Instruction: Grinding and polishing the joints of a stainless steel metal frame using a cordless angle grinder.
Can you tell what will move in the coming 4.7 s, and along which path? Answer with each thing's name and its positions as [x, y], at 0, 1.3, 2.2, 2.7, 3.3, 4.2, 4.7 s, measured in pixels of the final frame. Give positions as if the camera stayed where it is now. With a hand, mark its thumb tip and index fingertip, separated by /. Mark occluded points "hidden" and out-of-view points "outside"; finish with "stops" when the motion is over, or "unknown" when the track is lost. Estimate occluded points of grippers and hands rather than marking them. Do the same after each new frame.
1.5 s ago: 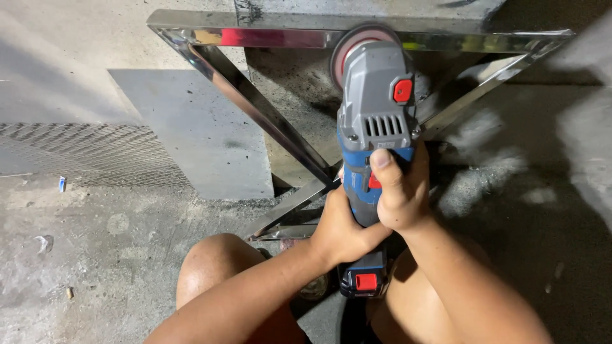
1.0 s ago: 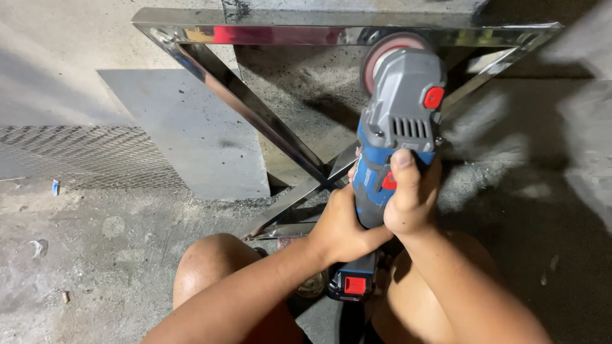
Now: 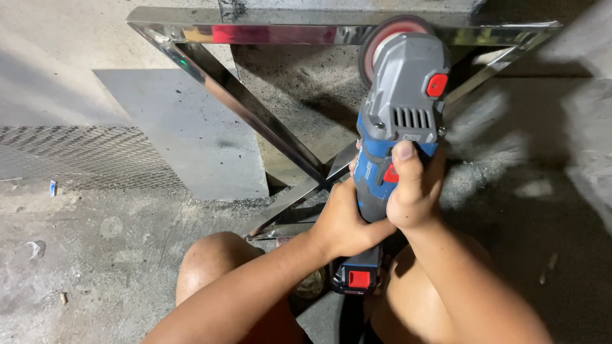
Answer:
blue and gray cordless angle grinder: [394, 149] [391, 156] [400, 152] [433, 140] [452, 149] [444, 138] [441, 141]
left hand: [400, 219]/[385, 193] [402, 224]/[390, 198] [408, 219]/[395, 193] [411, 218]/[400, 190] [412, 227]/[395, 191] [411, 222]/[391, 186] [410, 223]/[389, 188]
right hand: [402, 149]/[390, 118] [400, 158]/[393, 126] [411, 153]/[408, 122] [444, 141]/[425, 115] [463, 149]/[459, 111] [462, 137]/[448, 108] [469, 138]/[433, 114]

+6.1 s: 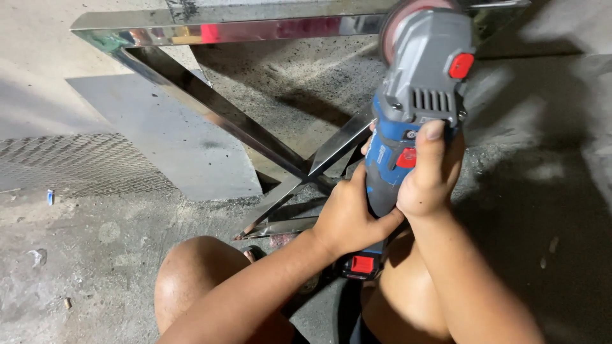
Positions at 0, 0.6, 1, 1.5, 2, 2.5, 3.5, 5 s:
blue and gray cordless angle grinder: [411, 132] [401, 128] [376, 127] [340, 132] [328, 142] [360, 140] [334, 148] [345, 140]
left hand: [400, 209]/[378, 167] [394, 206]/[371, 168] [384, 202]/[360, 170] [365, 201]/[340, 177] [362, 201]/[337, 181] [378, 206]/[354, 181] [366, 204]/[347, 182] [371, 205]/[349, 185]
right hand: [434, 126]/[418, 97] [417, 125]/[409, 92] [388, 124]/[383, 92] [336, 126]/[345, 86] [322, 134]/[327, 98] [362, 135]/[371, 95] [325, 139]/[334, 103] [337, 133]/[348, 94]

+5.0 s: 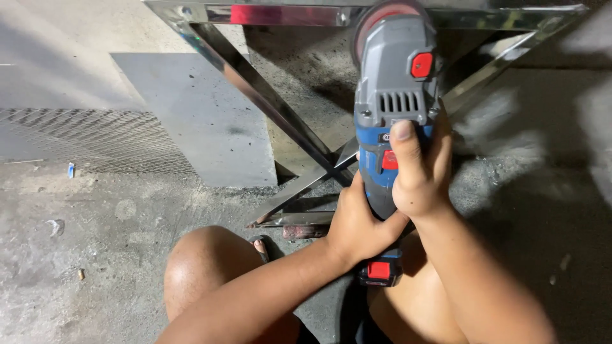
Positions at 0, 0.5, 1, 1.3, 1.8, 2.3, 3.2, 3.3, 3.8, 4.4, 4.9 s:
blue and gray cordless angle grinder: [391, 136] [377, 142] [398, 143] [406, 145] [420, 142] [391, 143] [419, 140] [413, 140] [381, 142] [391, 138] [391, 135]
left hand: [408, 202]/[385, 181] [402, 204]/[380, 185] [416, 210]/[393, 188] [422, 214]/[400, 189] [422, 216]/[398, 191] [409, 208]/[382, 183] [406, 211]/[387, 183] [405, 210]/[386, 183] [399, 203]/[378, 181] stops
right hand: [389, 127]/[402, 90] [384, 134]/[379, 106] [397, 132]/[407, 103] [408, 134]/[415, 102] [432, 135]/[426, 110] [398, 133]/[395, 105] [430, 133]/[421, 106] [424, 133]/[416, 105] [389, 135]/[391, 99] [398, 131]/[394, 100] [397, 128]/[391, 101]

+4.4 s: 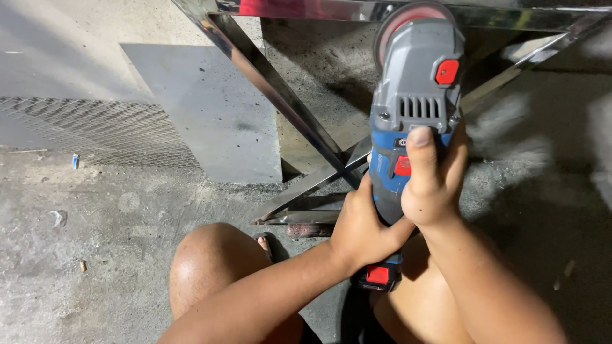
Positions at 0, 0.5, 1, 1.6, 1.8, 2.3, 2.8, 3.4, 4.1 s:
blue and gray cordless angle grinder: [408, 140] [408, 138] [407, 132] [394, 125] [396, 127] [389, 136] [371, 135] [374, 135] [379, 144]
left hand: [414, 210]/[390, 182] [415, 209]/[390, 181] [416, 206]/[390, 178] [413, 201]/[385, 171] [412, 202]/[385, 172] [407, 203]/[383, 179] [404, 198]/[379, 174] [403, 197]/[379, 177] [408, 200]/[384, 181]
right hand: [419, 134]/[415, 102] [418, 131]/[411, 102] [414, 125]/[404, 96] [399, 117]/[390, 93] [402, 118]/[394, 91] [387, 126]/[381, 96] [369, 126]/[369, 86] [372, 127]/[374, 83] [371, 135]/[389, 90]

